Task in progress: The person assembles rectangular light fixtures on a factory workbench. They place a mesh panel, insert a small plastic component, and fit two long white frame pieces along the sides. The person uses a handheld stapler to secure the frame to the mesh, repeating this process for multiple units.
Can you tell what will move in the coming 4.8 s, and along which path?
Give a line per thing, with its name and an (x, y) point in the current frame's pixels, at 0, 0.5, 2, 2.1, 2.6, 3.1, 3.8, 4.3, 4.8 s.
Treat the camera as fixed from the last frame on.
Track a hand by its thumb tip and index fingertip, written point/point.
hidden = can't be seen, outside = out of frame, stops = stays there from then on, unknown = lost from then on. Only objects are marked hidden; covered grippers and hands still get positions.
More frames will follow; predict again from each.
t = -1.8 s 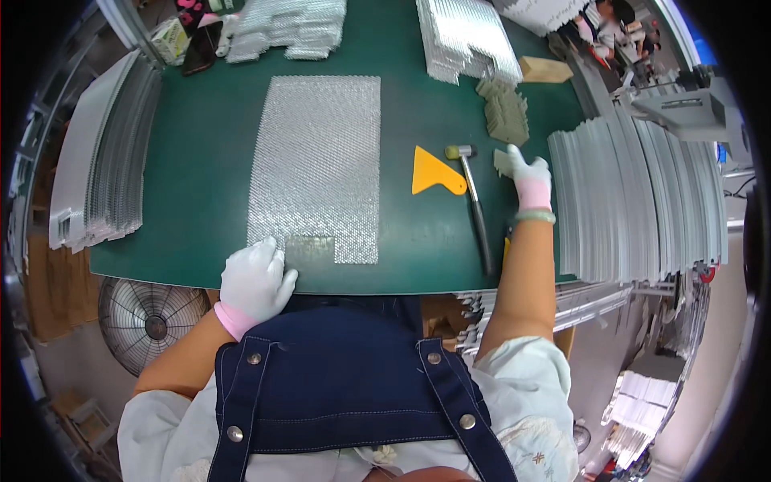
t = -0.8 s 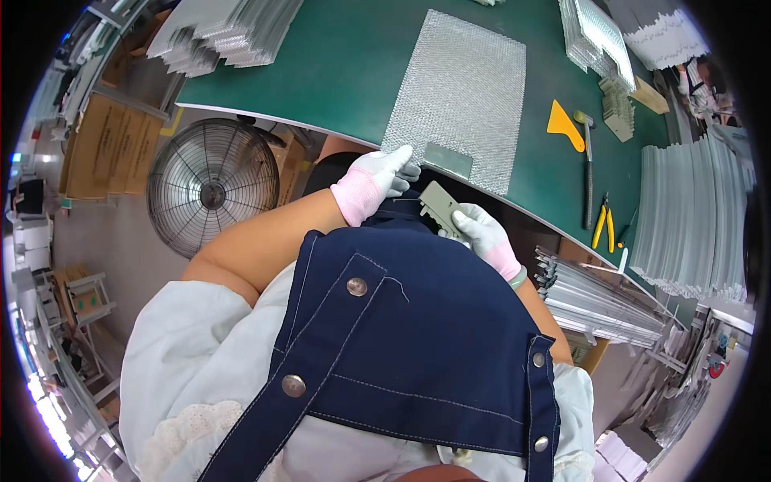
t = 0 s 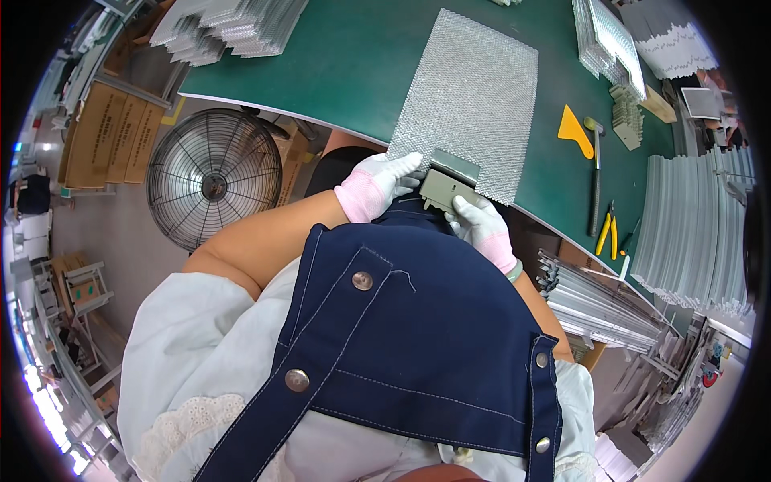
gray-green plastic latch: (447, 193) (447, 190) (457, 181) (453, 189) (466, 180) (467, 172) (469, 183) (466, 200) (468, 185)
left hand: (415, 156)/(420, 163) (417, 157)/(422, 164) (434, 174)/(434, 190) (431, 180)/(421, 193) (472, 154)/(496, 126) (476, 153)/(496, 125) (476, 159)/(496, 135) (473, 169)/(496, 150) (474, 158)/(494, 133)
right hand: (458, 199)/(455, 192) (458, 195)/(451, 187) (489, 193)/(465, 195) (484, 200)/(456, 206) (469, 185)/(445, 194) (472, 173)/(453, 182) (475, 181)/(456, 192) (469, 197)/(451, 202) (470, 190)/(449, 198)

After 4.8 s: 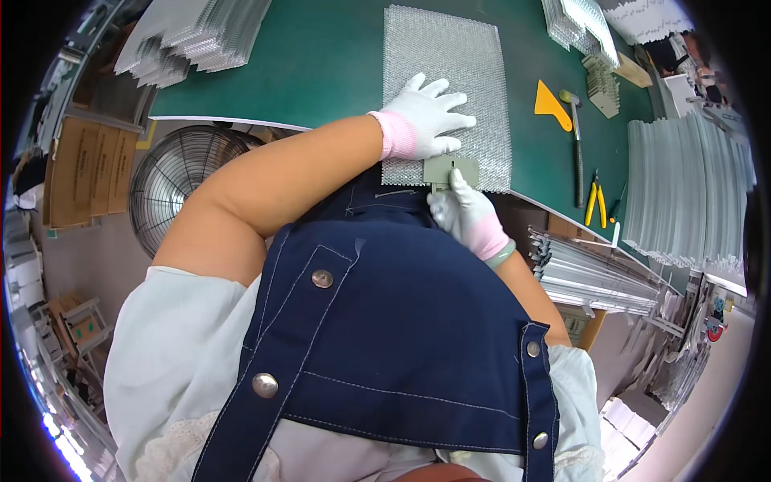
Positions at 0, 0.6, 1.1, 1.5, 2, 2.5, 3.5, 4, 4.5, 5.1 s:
silver mesh panel: (446, 94) (451, 86) (459, 84) (461, 85) (463, 66) stops
gray-green plastic latch: (451, 171) (452, 165) (452, 154) (447, 143) (457, 125) stops
long white metal frame strip: hidden hidden hidden hidden hidden (604, 276) (601, 205) (467, 226) (444, 174) (425, 218)
left hand: (453, 144)/(470, 117) (391, 17)/(400, 23) (425, 31)/(415, 25) (433, 90)/(441, 54) (431, 27)/(431, 8) (498, 151)/(524, 121) outside/(478, 43) (410, 80)/(413, 75) (410, 76)/(394, 63) (380, 136)/(361, 158)
right hand: (453, 175)/(432, 186) (491, 94)/(511, 82) (486, 102)/(511, 94) (578, 180)/(599, 179) (563, 274)/(561, 290) (602, 265)/(593, 259) (625, 269)/(617, 259) (600, 247)/(627, 228) (510, 139)/(514, 127) (492, 185)/(505, 169)

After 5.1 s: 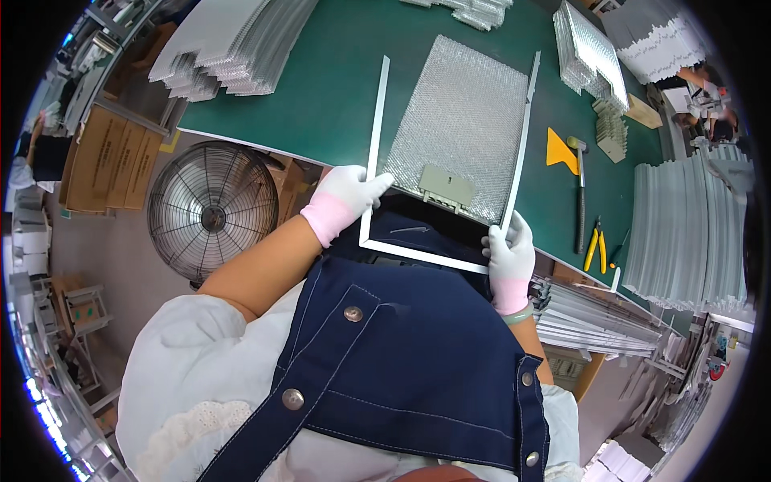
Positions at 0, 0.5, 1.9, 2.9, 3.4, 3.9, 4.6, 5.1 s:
silver mesh panel: (461, 127) (458, 129) (441, 142) (449, 138) (450, 138) (439, 141) (446, 153) (443, 159)
gray-green plastic latch: (446, 187) (440, 196) (427, 219) (442, 216) (437, 221) (426, 217) (431, 214) (428, 222)
long white metal frame strip: (425, 257) (424, 263) (416, 265) (424, 248) (422, 250) (415, 250) (419, 243) (416, 244)
left hand: (390, 176)/(371, 195) (393, 189)/(377, 185) (368, 210)/(366, 213) (386, 218)/(392, 202) (389, 210)/(388, 199) (379, 194)/(384, 187) (381, 186)/(381, 186) (382, 188)/(387, 182)
right hand: (492, 230)/(507, 215) (490, 225)/(496, 221) (482, 240)/(477, 242) (494, 230)/(489, 229) (488, 235)/(481, 235) (479, 232)/(474, 228) (484, 223)/(484, 221) (485, 220)/(478, 214)

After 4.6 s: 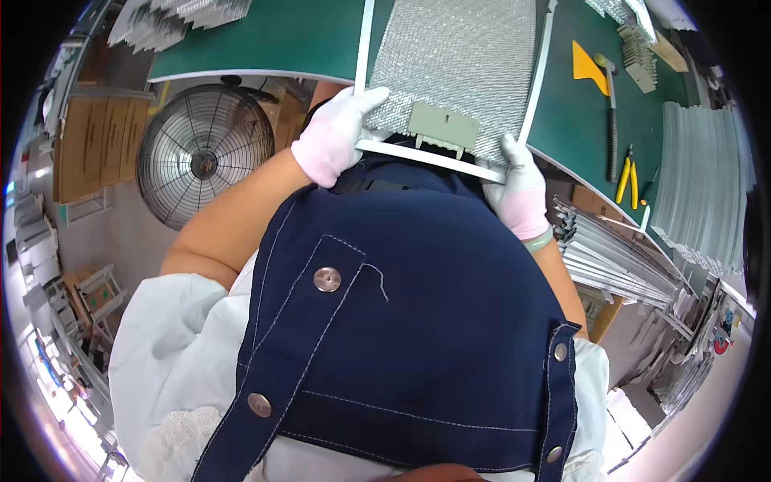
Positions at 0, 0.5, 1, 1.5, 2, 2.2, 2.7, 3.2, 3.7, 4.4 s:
silver mesh panel: (455, 63) (450, 69) (451, 71) (454, 65) (451, 70) (456, 68) (458, 63) (455, 60) (481, 51) outside
gray-green plastic latch: (443, 127) (439, 136) (442, 138) (448, 133) (441, 138) (445, 139) (444, 142) (444, 150) (443, 160) (453, 149)
long white metal frame strip: (431, 159) (428, 160) (431, 159) (436, 156) (432, 159) (435, 161) (433, 162) (432, 173) (425, 179) (439, 173)
left hand: (380, 96)/(382, 98) (382, 96)/(387, 92) (388, 97)/(404, 97) (398, 113)/(410, 114) (391, 108)/(403, 112) (395, 113)/(408, 120) (381, 97)/(385, 96) (385, 67)/(395, 78) (405, 50)/(422, 48) outside
right hand: (507, 136)/(505, 135) (508, 132)/(498, 126) (508, 135)/(497, 126) (496, 144)/(488, 142) (499, 147)/(491, 145) (496, 149)/(491, 146) (516, 144)/(504, 147) (522, 125)/(511, 129) (546, 113)/(532, 101) (581, 105)/(582, 74)

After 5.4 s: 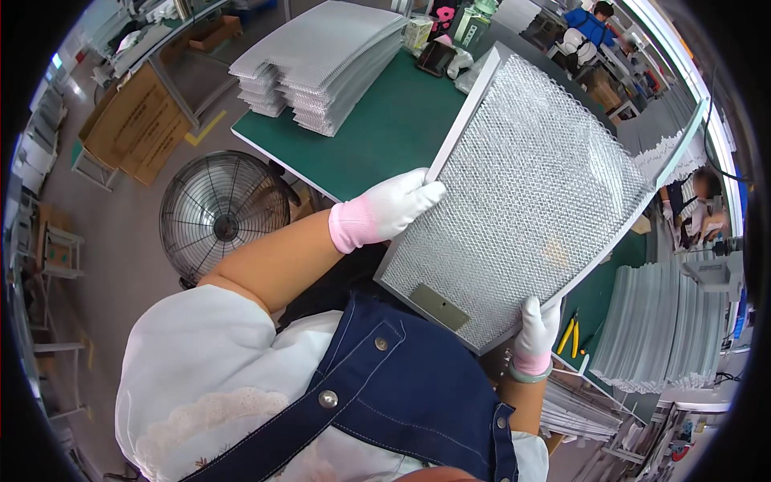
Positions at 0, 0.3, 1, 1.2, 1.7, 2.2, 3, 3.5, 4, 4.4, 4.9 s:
silver mesh panel: (518, 202) (515, 203) (523, 206) (513, 228) (476, 284) (454, 285) (446, 277) (452, 278) (447, 281) stops
gray-green plastic latch: (438, 307) (437, 305) (466, 315) (540, 344) (530, 362) (523, 360) (522, 357) (522, 355) hidden hidden hidden
long white metal frame strip: (426, 318) (425, 316) (457, 327) (541, 355) (536, 373) (528, 372) (525, 373) (524, 368) (523, 368) (523, 368) (513, 377)
left hand: (445, 189)/(443, 189) (445, 188)/(442, 181) (462, 195)/(465, 187) (453, 277)/(444, 282) (529, 274)/(545, 245) (520, 252)/(514, 235) (493, 229)/(488, 211) (474, 212)/(467, 200) (468, 207)/(454, 188) (454, 198)/(440, 184) (439, 206)/(440, 195)
right hand: (528, 296)/(544, 265) (523, 300)/(537, 268) (551, 289)/(562, 262) (586, 273)/(575, 255) (537, 289)/(534, 286) (537, 260)/(546, 271) (517, 238)/(527, 245) (508, 240)/(512, 242) (494, 226)/(508, 239) (491, 232)/(504, 243) (464, 211)/(472, 217)

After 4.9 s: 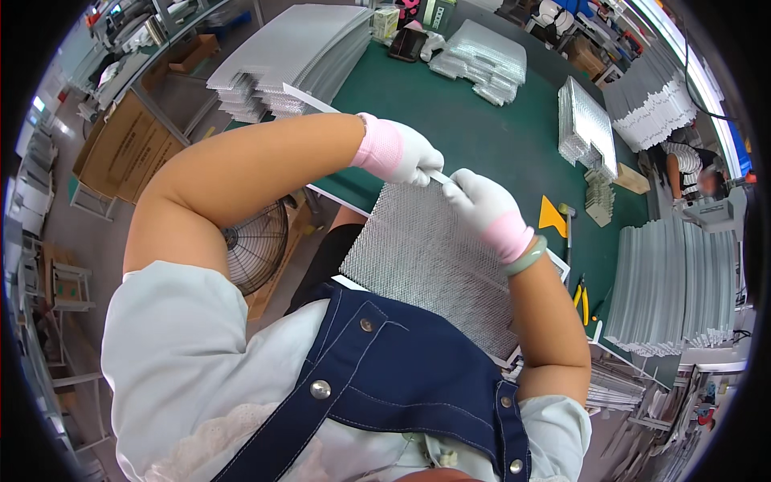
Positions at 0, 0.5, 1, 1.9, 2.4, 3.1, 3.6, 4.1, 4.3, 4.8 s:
silver mesh panel: (440, 263) (449, 245) (456, 246) (397, 247) (395, 245) (397, 255) (399, 252) (401, 251) (400, 250) (479, 142)
gray-green plastic latch: hidden hidden (518, 337) (293, 237) (287, 244) (287, 236) (289, 233) (288, 243) (288, 245) (353, 172)
long white metal frame strip: (519, 348) (519, 339) (525, 347) (268, 251) (263, 254) (266, 241) (269, 233) (268, 245) (268, 248) (337, 174)
left hand: (421, 184)/(421, 173) (428, 165)/(403, 160) (430, 164)/(421, 154) (438, 187)/(429, 177) (428, 186)/(420, 175) (444, 198)/(430, 186) (451, 209)/(434, 198) (455, 216)/(435, 200) (452, 217)/(432, 198) (459, 98)/(446, 95)
right hand: (446, 185)/(456, 190) (485, 181)/(486, 190) (509, 188)/(511, 199) (496, 274)/(492, 255) (452, 188)/(472, 192) (469, 203)/(482, 200) (469, 210)/(493, 213) (493, 228)/(508, 235) (490, 233)/(508, 226) (595, 275)/(606, 247)

